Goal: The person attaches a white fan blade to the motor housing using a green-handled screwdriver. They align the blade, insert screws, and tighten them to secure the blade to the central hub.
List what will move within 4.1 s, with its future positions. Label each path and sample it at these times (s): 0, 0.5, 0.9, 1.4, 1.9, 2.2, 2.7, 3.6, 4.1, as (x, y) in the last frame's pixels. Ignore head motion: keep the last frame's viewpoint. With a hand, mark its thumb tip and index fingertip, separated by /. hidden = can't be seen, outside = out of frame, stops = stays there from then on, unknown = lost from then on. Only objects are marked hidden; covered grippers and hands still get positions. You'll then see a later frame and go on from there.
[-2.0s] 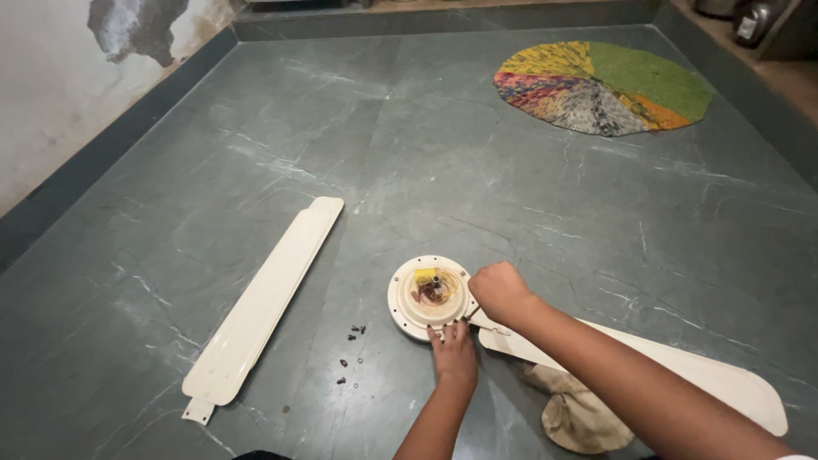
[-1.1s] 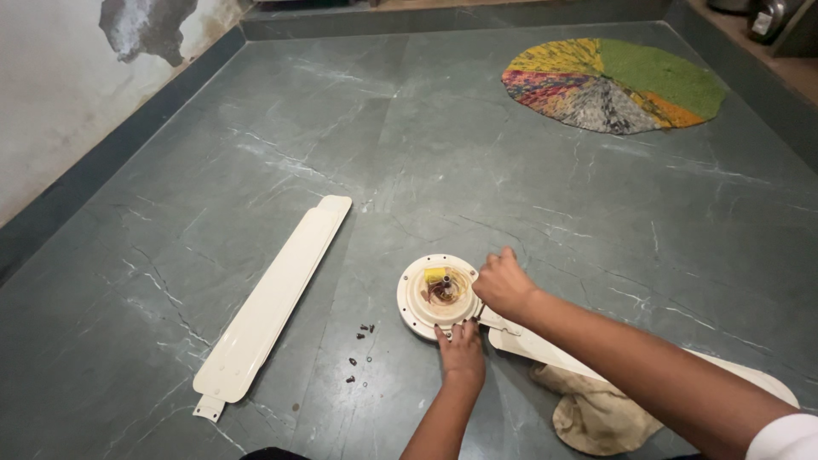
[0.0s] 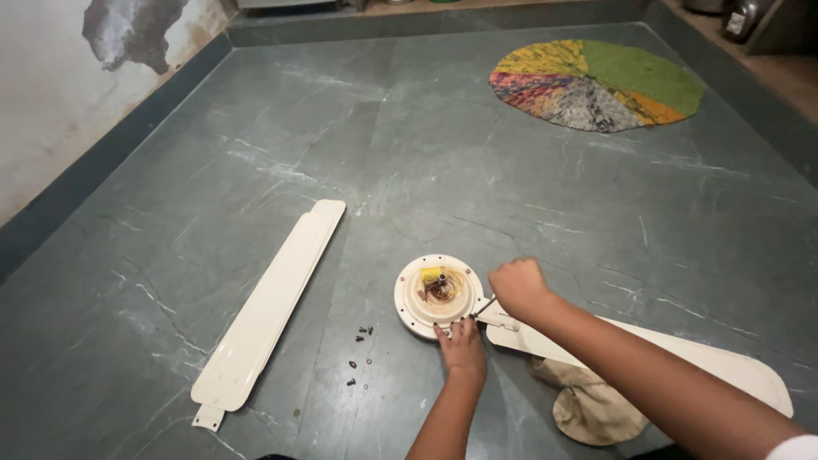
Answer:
right hand: (505, 286)/(506, 288) (506, 294)/(508, 295) (506, 296)/(508, 298) (506, 298)/(509, 299) (507, 302)/(509, 302) (509, 309)/(511, 308) (506, 315)/(510, 318) (466, 301)/(470, 304) (478, 280)/(478, 282)

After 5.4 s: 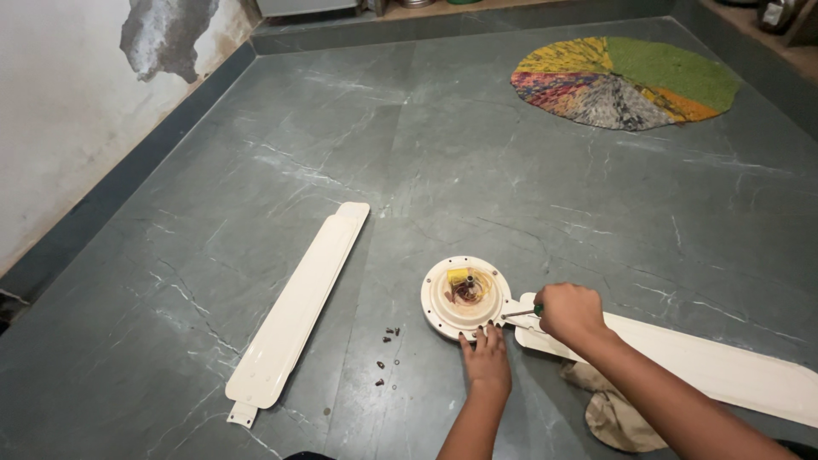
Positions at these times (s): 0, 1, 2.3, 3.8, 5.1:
green-handled screwdriver: (533, 310) (517, 309) hidden (541, 324) (516, 373)
left hand: (500, 359)/(494, 328) (496, 349)/(491, 320) (488, 353)/(499, 325) (485, 360)/(499, 323) (482, 368)/(464, 323)
right hand: (552, 319)/(539, 307) (529, 299)/(531, 299) (518, 299)/(528, 297) (550, 328)/(559, 325) (535, 384)/(537, 377)

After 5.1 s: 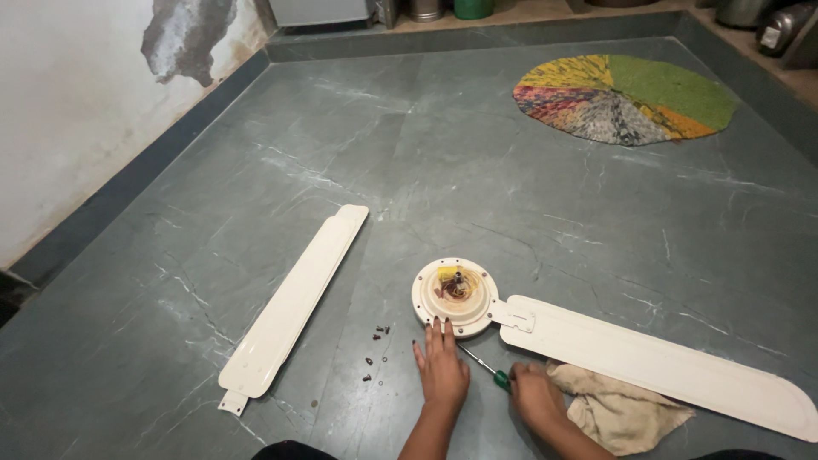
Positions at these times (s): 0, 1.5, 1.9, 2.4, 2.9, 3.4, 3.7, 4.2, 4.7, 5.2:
green-handled screwdriver: (495, 373) (494, 390) stops
white fan blade: (656, 363) (657, 389) (657, 386) (649, 401) (657, 386) (653, 364) (651, 358) (650, 355) (647, 351) (609, 339)
left hand: (461, 366)/(445, 322) (469, 356)/(492, 304) (469, 345)/(490, 298) (474, 332)/(487, 289) (470, 336)/(491, 290) (468, 332)/(489, 290) (469, 333)/(489, 289) (468, 334)/(488, 290) (472, 342)/(493, 306) (366, 352)/(357, 333)
right hand: (512, 384)/(515, 378) (527, 374)/(513, 310) (525, 371)/(513, 307) (521, 368)/(517, 304) (530, 365)/(513, 304) (532, 359)/(508, 300) (531, 355)/(505, 299) (530, 354)/(504, 297) (526, 359)/(500, 298) (458, 339)/(459, 316)

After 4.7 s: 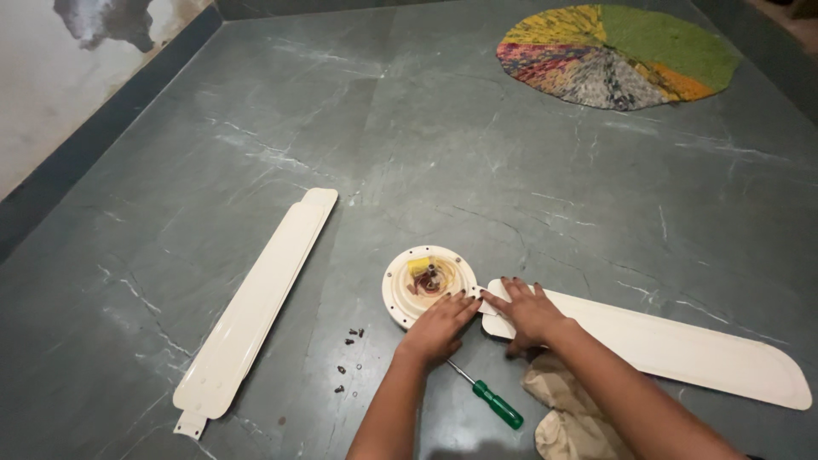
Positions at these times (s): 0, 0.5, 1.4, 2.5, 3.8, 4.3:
white fan blade: (643, 342) (600, 330) stops
small dark screw: (360, 332) (360, 332) hidden (374, 351) (366, 339) (365, 339)
left hand: (456, 341)/(478, 302) (341, 355)/(330, 335) (317, 372)/(313, 352) (352, 364)/(354, 347) (363, 342)/(359, 326) (364, 342)/(364, 322)
right hand: (514, 358)/(486, 290) (440, 338)/(441, 313) (368, 343)/(364, 342) (377, 352)/(376, 346) (371, 343)/(371, 326) (366, 340)/(365, 328)

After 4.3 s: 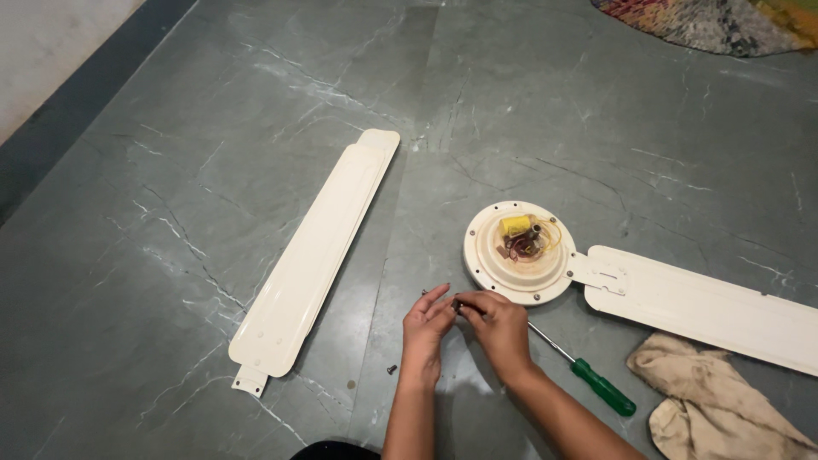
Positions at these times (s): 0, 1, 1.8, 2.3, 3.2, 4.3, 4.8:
white fan blade: (713, 313) (713, 313) (713, 313) (713, 313) (713, 313) (719, 301) (738, 304)
round fan motor housing: (520, 252) (520, 252) (518, 231) (516, 250) stops
small dark screw: (458, 305) (595, 253) (585, 229) (581, 248) (574, 250) stops
left hand: (452, 308)/(447, 286) (580, 309)/(576, 277) (616, 294)/(598, 260) (599, 303)/(590, 276) (610, 306)/(588, 279) (618, 301)/(581, 259) (593, 294)/(575, 258)
right hand: (463, 307)/(462, 293) (602, 256)/(604, 247) (590, 231)/(589, 218) (587, 251)/(586, 240) (582, 250)/(577, 240) (592, 259)/(590, 234) (626, 327)/(597, 248)

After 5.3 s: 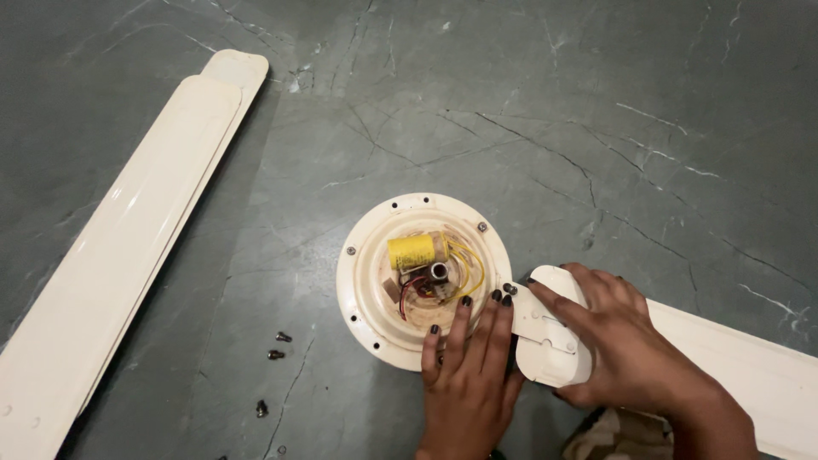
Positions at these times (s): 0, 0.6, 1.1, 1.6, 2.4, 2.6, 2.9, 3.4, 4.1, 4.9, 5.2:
white fan blade: (716, 368) (731, 377) (745, 399) (733, 404) (725, 393) stops
small dark screw: (510, 289) (510, 289) (510, 289) (510, 289) (529, 304) (534, 307) (536, 300) (555, 295) (555, 296) hidden hidden
left hand: (523, 367)/(503, 310) (534, 396)/(518, 330) (429, 321)/(389, 227) (423, 317)/(397, 230) (424, 318)/(397, 229) (424, 317)/(394, 229) stops
right hand: (564, 396)/(530, 285) (551, 393)/(521, 279) (536, 393)/(514, 281) (533, 400)/(510, 287) (522, 328)/(521, 312) (535, 321)/(536, 305) (544, 312)/(544, 286) (566, 306)/(559, 283) (568, 305)/(556, 282) (501, 347)/(521, 288) (500, 337)/(518, 288)

